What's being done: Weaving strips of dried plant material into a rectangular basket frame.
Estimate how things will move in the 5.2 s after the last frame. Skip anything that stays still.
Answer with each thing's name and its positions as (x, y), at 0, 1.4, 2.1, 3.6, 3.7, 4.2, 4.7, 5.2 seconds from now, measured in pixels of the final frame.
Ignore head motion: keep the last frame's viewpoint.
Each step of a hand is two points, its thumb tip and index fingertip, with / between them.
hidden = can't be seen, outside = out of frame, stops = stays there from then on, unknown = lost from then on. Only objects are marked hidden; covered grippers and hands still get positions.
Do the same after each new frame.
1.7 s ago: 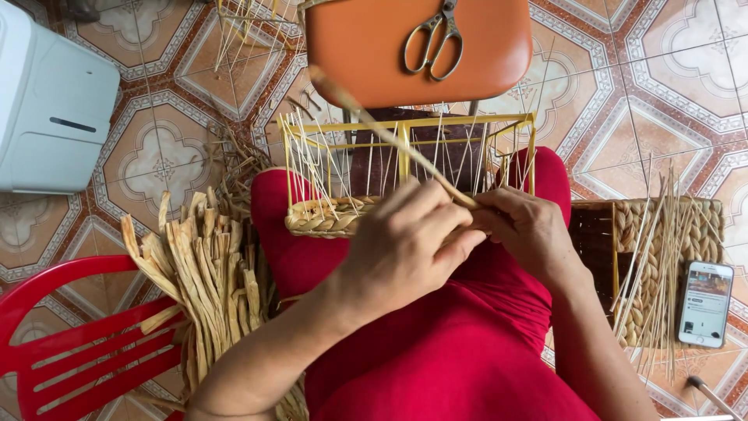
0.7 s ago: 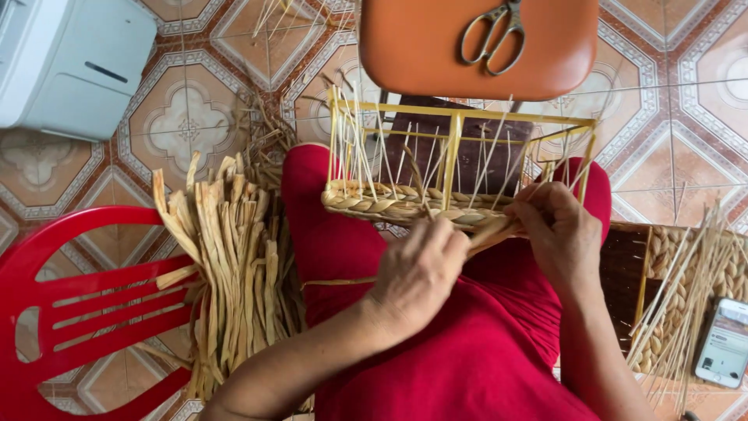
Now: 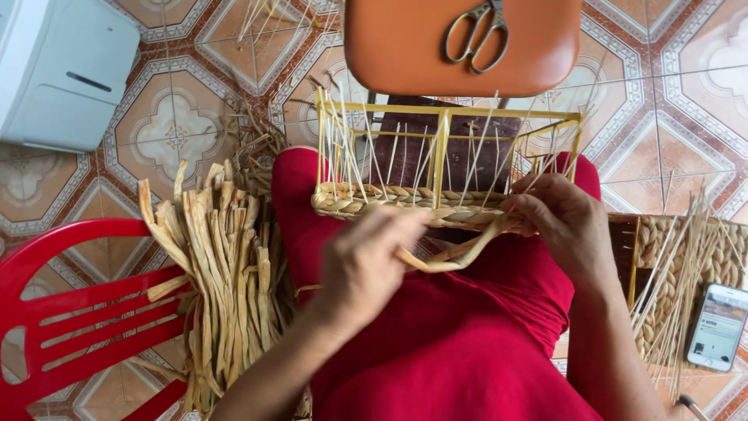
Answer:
long dried plant strip: hidden hidden hidden hidden hidden (197, 244) (424, 213) (347, 257)
tapered dried plant strip: (450, 262) (468, 107) (409, 106) (322, 219) (322, 219) (322, 219) (300, 221) (448, 186)
left hand: (409, 228)/(421, 220) (489, 177)/(500, 177) (445, 203)/(447, 197) (211, 226)/(207, 225) (208, 226)/(203, 227) (178, 216)/(177, 209) (440, 224)/(439, 183) (481, 242)/(489, 236)
right hand: (528, 195)/(519, 191) (501, 200)/(502, 195) (490, 193)/(491, 191) (678, 212)/(676, 203) (689, 218)/(684, 207) (643, 215)/(639, 207) (504, 203)/(500, 186) (541, 203)/(537, 187)

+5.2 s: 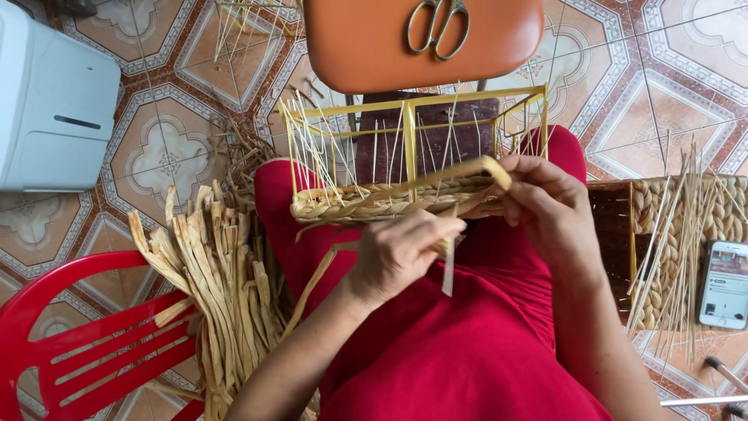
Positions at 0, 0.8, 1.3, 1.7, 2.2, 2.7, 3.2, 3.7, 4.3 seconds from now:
long dried plant strip: (321, 269) (431, 320) (401, 319) (408, 281) (408, 281) (501, 311) (506, 310) (494, 309) (489, 307)
tapered dried plant strip: (427, 179) (452, 202) (477, 191) (333, 271) (318, 263) (317, 244) (353, 266) (345, 259) (618, 87)
left hand: (455, 235)/(461, 228) (490, 211)/(483, 179) (472, 249)/(473, 232) (434, 190)/(437, 171) (450, 218)/(446, 202) (445, 221)/(426, 175) (510, 220)/(504, 200) (498, 221)/(497, 209) (352, 184)/(358, 168)
right hand: (512, 186)/(506, 171) (557, 188)/(544, 177) (535, 180)/(515, 158) (553, 215)/(541, 210) (530, 256)/(509, 247) (506, 196)/(509, 169) (526, 192)/(525, 179) (520, 180)/(509, 162) (603, 211)/(608, 207)

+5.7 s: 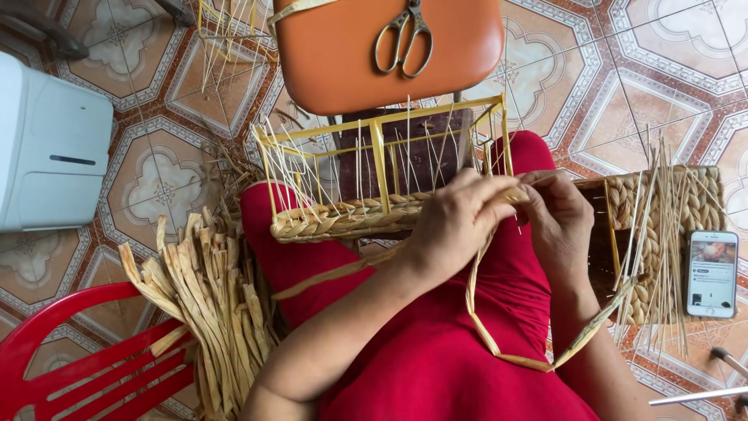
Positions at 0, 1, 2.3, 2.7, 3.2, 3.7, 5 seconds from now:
long dried plant strip: (485, 337) (507, 324) (562, 243) (498, 221) (431, 282) (421, 292) (353, 195)
tapered dried plant strip: (333, 275) (343, 279) hidden (376, 257) (369, 133) (393, 237) (332, 264)
left hand: (513, 209)/(514, 184) (508, 222)/(487, 193) (490, 181)/(472, 182) (501, 255)/(502, 224) (419, 225)/(413, 218) (346, 256)/(325, 232) (451, 186)/(476, 185)
right hand: (524, 189)/(522, 182) (497, 170)/(503, 171) (497, 188)/(493, 180) (482, 203)/(474, 181) (484, 191)/(484, 188) (475, 192)/(480, 185) (474, 187)/(463, 178)

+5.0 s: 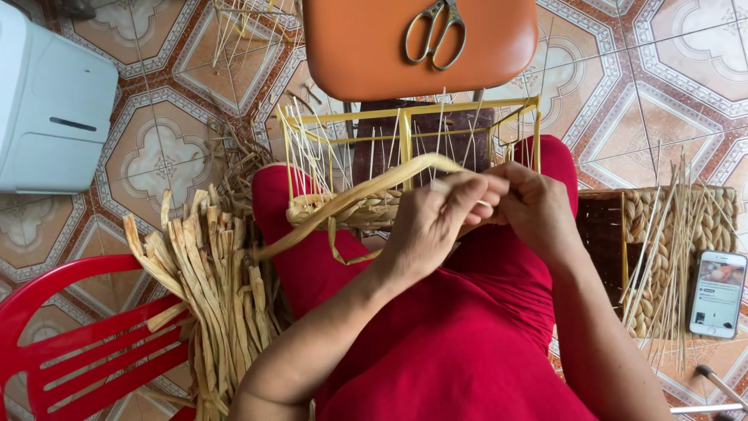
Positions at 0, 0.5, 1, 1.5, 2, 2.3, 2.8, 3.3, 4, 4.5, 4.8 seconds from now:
long dried plant strip: (374, 187) (425, 224) (336, 235) (407, 229) (428, 88) (491, 96) (349, 232) (424, 250) (331, 267) (370, 230) (339, 189)
tapered dried plant strip: (345, 255) (367, 198) (365, 205) (395, 215) (416, 167) (441, 211) (462, 124) (426, 218) (336, 255) hidden hidden
left hand: (480, 186)/(502, 187) (409, 248)/(397, 250) (450, 214)/(451, 206) (367, 246)/(357, 261) (439, 198)/(437, 207) (475, 192)/(472, 201) (440, 217)/(446, 190) (381, 239)/(381, 237) (423, 224)/(435, 194) (377, 218)/(389, 210) (422, 218)/(417, 210)
right hand: (493, 189)/(483, 179) (485, 191)/(488, 188) (484, 189)/(486, 183) (464, 226)/(455, 198) (467, 199)/(471, 186) (484, 197)/(478, 187) (464, 210)/(463, 209) (465, 189)/(468, 185) (510, 178)/(507, 166) (436, 221)/(435, 191) (444, 192)/(450, 184)

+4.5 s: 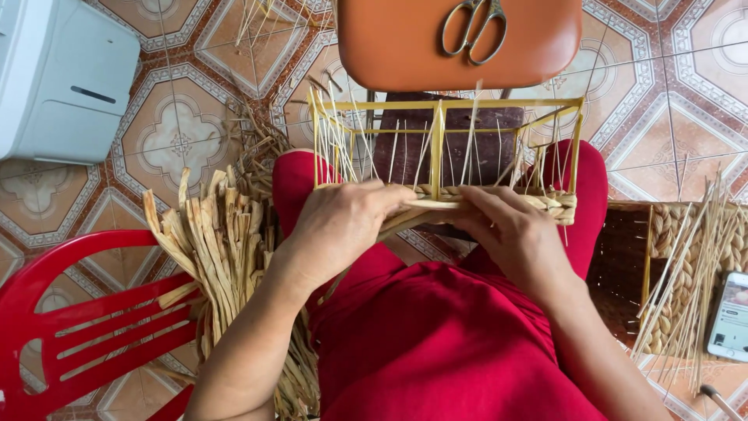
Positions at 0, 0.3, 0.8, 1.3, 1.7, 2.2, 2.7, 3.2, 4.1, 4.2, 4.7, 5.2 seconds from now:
yellow wire basket frame with woven rows: (439, 159) (438, 162) (439, 162) (441, 169) (436, 189) (435, 185) (444, 191) (440, 187) (449, 191) (452, 179) (445, 168) (446, 167)
long dried plant strip: (392, 225) (362, 180) (366, 221) (437, 226) (435, 189) (433, 149) (431, 143) (434, 232) (404, 297) (393, 299) (421, 218) (310, 201)
left hand: (400, 213)/(413, 205) (448, 216)/(443, 207) (459, 193)/(469, 149) (439, 224)/(428, 193) (418, 231)/(422, 207) (435, 223)/(439, 211) (431, 205)/(444, 195) (418, 200)/(427, 193) (223, 245)/(212, 229) (156, 260)/(79, 243) (404, 221)/(407, 203) (401, 208)/(392, 205)
right hand: (461, 220)/(462, 189) (468, 190)/(475, 183) (470, 188)/(465, 178) (465, 195)/(472, 187) (445, 237)/(441, 210) (449, 202)/(461, 191) (449, 198)/(459, 198) (447, 203)/(446, 195) (475, 205)/(471, 193) (477, 194)/(471, 182) (470, 198)/(460, 174) (434, 193)/(433, 180)

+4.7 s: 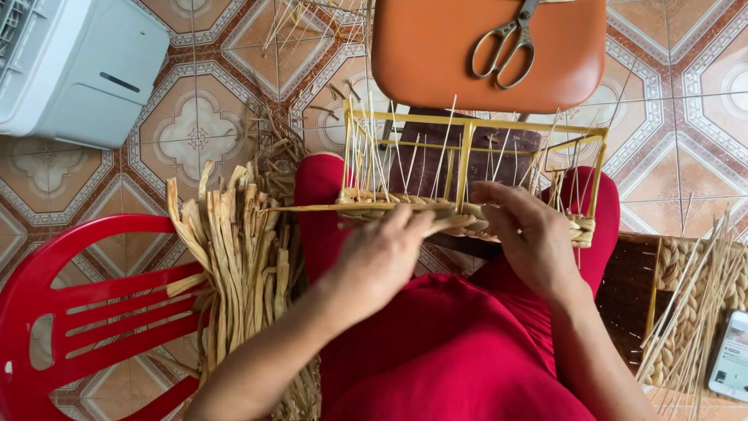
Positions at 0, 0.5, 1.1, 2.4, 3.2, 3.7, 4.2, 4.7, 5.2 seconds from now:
yellow wire basket frame with woven rows: (467, 178) (470, 177) (470, 176) (471, 178) (473, 178) (476, 177) (475, 178) (465, 194) (470, 198)
long dried plant strip: (438, 225) (332, 197) (315, 267) (399, 127) (308, 205) (320, 211) (358, 171) (479, 151) (373, 244)
left hand: (421, 226)/(426, 209) (423, 212)/(414, 209) (436, 210)/(423, 160) (415, 207)/(408, 201) (404, 218)/(403, 200) (376, 232)/(397, 198) (381, 218)/(369, 203) (389, 194)/(401, 207) (369, 221)/(361, 222)
right hand: (489, 209)/(482, 185) (453, 202)/(454, 188) (445, 209)/(437, 193) (433, 200)/(440, 189) (426, 208)/(424, 196) (440, 190)/(440, 180) (405, 197)/(409, 190) (405, 211)/(409, 194) (400, 212)/(405, 211)

